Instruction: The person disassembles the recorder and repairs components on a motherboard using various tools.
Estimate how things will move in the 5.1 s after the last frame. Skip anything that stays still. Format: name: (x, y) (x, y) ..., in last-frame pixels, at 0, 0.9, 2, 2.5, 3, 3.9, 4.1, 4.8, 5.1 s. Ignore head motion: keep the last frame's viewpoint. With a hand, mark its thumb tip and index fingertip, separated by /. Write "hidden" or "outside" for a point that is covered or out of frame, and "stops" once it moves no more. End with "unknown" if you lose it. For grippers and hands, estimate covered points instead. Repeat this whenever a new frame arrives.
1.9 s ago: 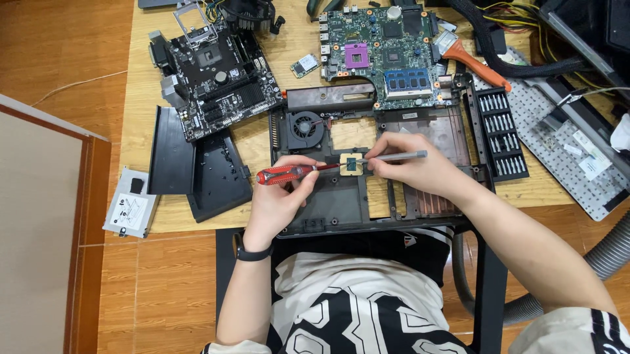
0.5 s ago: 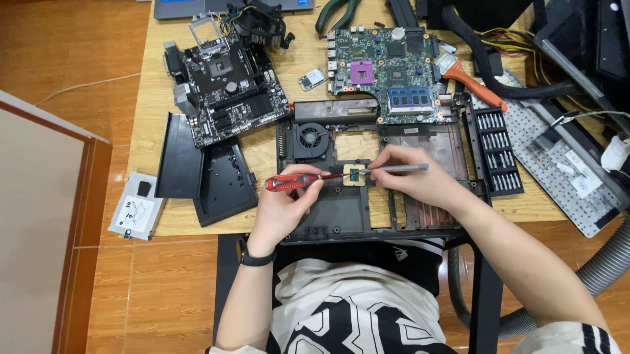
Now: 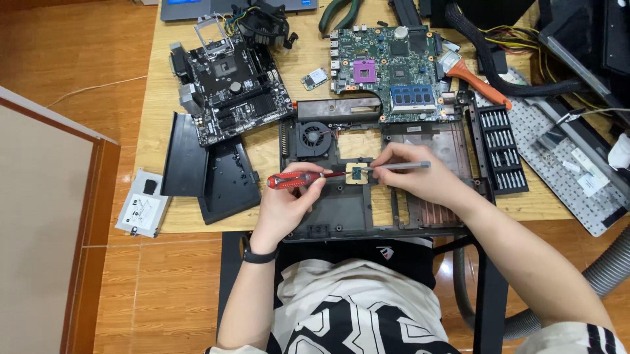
red-handled screwdriver: (305, 178) (298, 178) (292, 189) (305, 188) stops
slim gray precision screwdriver: (397, 166) (401, 163) (380, 164) (413, 158) (400, 158) stops
left hand: (323, 182)/(321, 173) (316, 181)/(315, 172) (310, 191)/(307, 181) (327, 190)/(324, 180) stops
right hand: (377, 174)/(375, 171) (380, 170)/(377, 166) (371, 194)/(358, 166) (392, 157)/(380, 166) (382, 170)/(373, 167) stops

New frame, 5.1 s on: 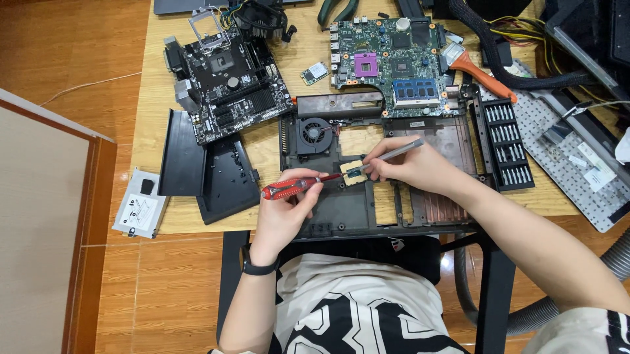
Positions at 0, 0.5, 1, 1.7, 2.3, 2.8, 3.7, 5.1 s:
red-handled screwdriver: (300, 185) (302, 184) (302, 184) (300, 183) (300, 183) (301, 181) (301, 180) (293, 168)
slim gray precision screwdriver: (394, 153) (392, 153) (393, 153) (392, 151) (393, 151) (392, 152) (392, 151) (473, 146)
gold square CPU: (353, 173) (353, 173) (353, 173) (353, 173) (353, 173) (353, 173) (353, 173) (443, 147)
left hand: (319, 187)/(316, 176) (320, 187)/(317, 176) (319, 187)/(316, 176) (319, 187)/(315, 175) (319, 187)/(317, 175) (321, 184)/(319, 172) (320, 183)/(318, 172) (306, 169)/(306, 158)
right hand: (376, 165)/(367, 165) (376, 166)/(367, 165) (375, 163)/(366, 164) (375, 163)/(367, 162) (375, 162)/(366, 163) (374, 163)/(366, 163) (376, 162)/(366, 162) (445, 164)/(452, 143)

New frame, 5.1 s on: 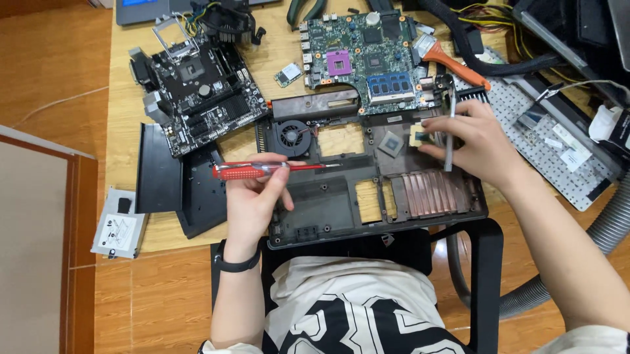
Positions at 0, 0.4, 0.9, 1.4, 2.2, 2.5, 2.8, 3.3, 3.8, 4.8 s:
red-handled screwdriver: (271, 170) (286, 172) (366, 173) (439, 115) (417, 107) (415, 110) (413, 111) (411, 114) (502, 82) (276, 154)
slim gray precision screwdriver: (450, 133) (450, 127) (408, 191) (479, 165) (460, 148) (459, 150) (457, 152) (453, 153) (500, 152) (385, 176)
gray square chip: (391, 144) (391, 144) (391, 144) (389, 150) (295, 80) hidden hidden hidden (265, 97) (265, 97)
green laptop motherboard with purple socket: (367, 61) (367, 61) (367, 61) (367, 61) (367, 61) (367, 61) (364, 64) (376, 62) (346, 151) (343, 183)
left hand: (284, 170)/(283, 159) (302, 179)/(302, 166) (383, 202)/(377, 175) (386, 169)/(398, 142) (300, 90)/(276, 76) (310, 58)/(291, 40) (309, 45)/(283, 25) (322, 42)/(307, 29) (277, 135)/(271, 119) (285, 163)/(289, 148)
right hand: (425, 153)/(429, 131) (419, 151)/(430, 127) (386, 197)/(383, 181) (451, 149)/(442, 147) (437, 133)/(423, 136) (436, 134)/(421, 139) (434, 136)/(421, 142) (433, 137)/(418, 142) (492, 120)/(474, 128) (358, 169)/(337, 160)

